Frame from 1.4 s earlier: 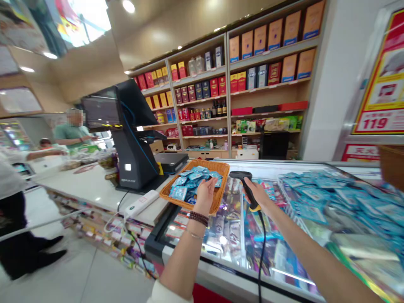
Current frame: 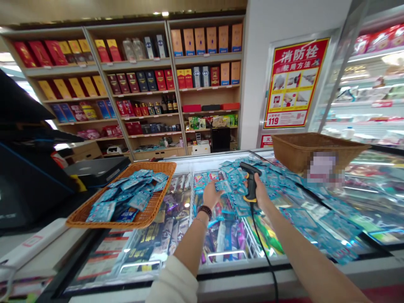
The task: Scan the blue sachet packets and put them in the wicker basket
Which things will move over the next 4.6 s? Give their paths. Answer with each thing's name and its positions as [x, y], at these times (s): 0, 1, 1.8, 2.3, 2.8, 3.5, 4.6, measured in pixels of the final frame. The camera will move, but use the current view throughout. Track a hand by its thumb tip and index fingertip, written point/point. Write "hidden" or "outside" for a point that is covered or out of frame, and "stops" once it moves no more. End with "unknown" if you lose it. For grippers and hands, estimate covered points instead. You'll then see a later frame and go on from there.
black and yellow barcode scanner: hidden [222, 186] [222, 176] [226, 176] [231, 176] [247, 186] [229, 191]
blue sachet packet: [220, 185] [200, 180] [182, 173] [130, 184] hidden hidden hidden
left hand: [222, 191]/[219, 182] [199, 181]/[194, 183] [181, 175]/[177, 178] [136, 185]/[125, 181] [205, 188]/[206, 183] [214, 191]/[207, 185] [206, 187]/[205, 184]

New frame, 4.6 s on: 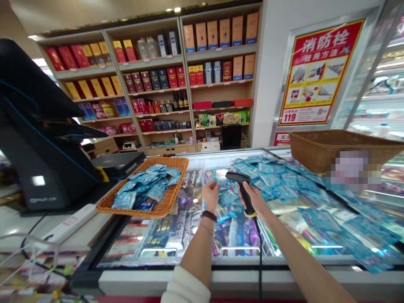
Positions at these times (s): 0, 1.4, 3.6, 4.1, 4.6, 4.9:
black and yellow barcode scanner: [243, 188] [191, 175] [242, 190] [220, 177] [197, 176] [234, 174]
blue sachet packet: hidden hidden [212, 174] [185, 165] [157, 175] hidden
right hand: [239, 179]/[239, 189] [187, 165]/[188, 177] [239, 185]/[239, 192] [215, 171]/[218, 181] [191, 166]/[196, 179] [231, 164]/[230, 175]

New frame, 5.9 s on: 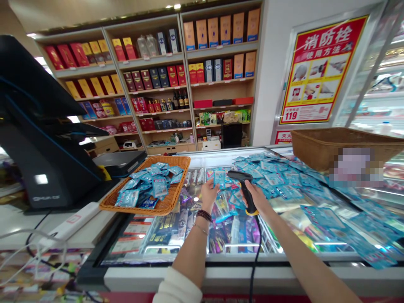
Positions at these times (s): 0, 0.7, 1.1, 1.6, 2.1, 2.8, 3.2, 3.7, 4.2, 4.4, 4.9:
black and yellow barcode scanner: [245, 187] [242, 189] [243, 189] [242, 190] [241, 185] [194, 175] [223, 173] [295, 180] [266, 180] [249, 181] [251, 185]
blue sachet packet: [219, 177] [219, 177] [219, 177] [219, 178] [215, 177] [151, 169] hidden hidden hidden hidden hidden
left hand: [223, 183]/[218, 181] [221, 183]/[217, 180] [221, 183]/[217, 181] [222, 182]/[216, 179] [218, 180]/[214, 178] [158, 171]/[148, 164] [197, 177]/[195, 171] [272, 205]/[266, 182] [233, 181]/[232, 178] [223, 179]/[218, 175] [231, 180]/[225, 177]
right hand: [242, 179]/[241, 189] [240, 182]/[241, 194] [240, 182]/[241, 194] [241, 183]/[240, 195] [237, 177]/[238, 189] [190, 165]/[192, 177] [219, 162]/[220, 174] [293, 169]/[289, 179] [265, 170]/[261, 181] [250, 171]/[246, 184] [252, 174]/[245, 184]

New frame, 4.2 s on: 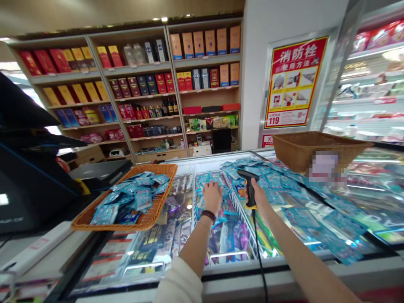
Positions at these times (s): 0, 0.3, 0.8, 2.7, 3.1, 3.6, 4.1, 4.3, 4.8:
black and yellow barcode scanner: [250, 184] [234, 187] [236, 190] [202, 181] [200, 184] [233, 185] [227, 189] [226, 191] [222, 198]
blue sachet packet: hidden hidden [206, 179] [152, 176] [135, 180] hidden hidden hidden hidden
left hand: [220, 187]/[219, 184] [210, 185]/[206, 182] [219, 186]/[213, 183] [153, 174]/[150, 178] [137, 174]/[134, 171] [203, 210]/[195, 195] [202, 182]/[201, 184] [200, 183]/[199, 185] [199, 185]/[195, 177]
right hand: [249, 175]/[246, 186] [235, 176]/[232, 189] [236, 180]/[231, 189] [198, 172]/[200, 184] [196, 175]/[197, 187] [232, 175]/[230, 186] [227, 181]/[226, 195] [225, 183]/[223, 198] [218, 189]/[216, 196]

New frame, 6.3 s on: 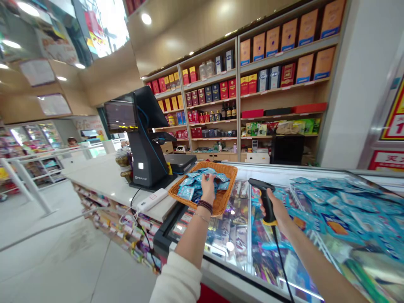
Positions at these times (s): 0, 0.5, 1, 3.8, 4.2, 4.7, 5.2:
black and yellow barcode scanner: [265, 197] [300, 204] [314, 211] [290, 206] [315, 205] [346, 214] [303, 206]
left hand: [214, 171]/[210, 171] [266, 203]/[262, 193] unknown
right hand: [265, 188]/[262, 201] [300, 192]/[292, 203] [316, 200]/[307, 214] [291, 197]/[280, 201] [318, 196]/[305, 202] [352, 205]/[333, 210] [304, 196]/[298, 211]

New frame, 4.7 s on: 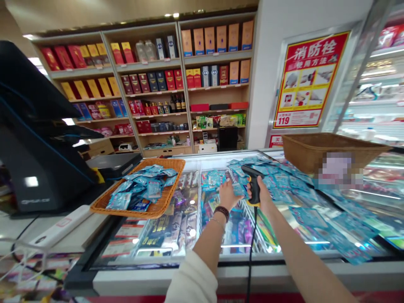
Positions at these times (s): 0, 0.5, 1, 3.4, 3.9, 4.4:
black and yellow barcode scanner: [254, 181] [231, 183] [228, 187] [241, 182] [232, 184] [229, 188]
blue sachet packet: hidden hidden hidden hidden [209, 179] [201, 176]
right hand: [256, 174]/[248, 180] [231, 175]/[229, 187] [226, 180]/[223, 188] [241, 173]/[236, 183] [230, 176]/[230, 187] [227, 180]/[227, 189]

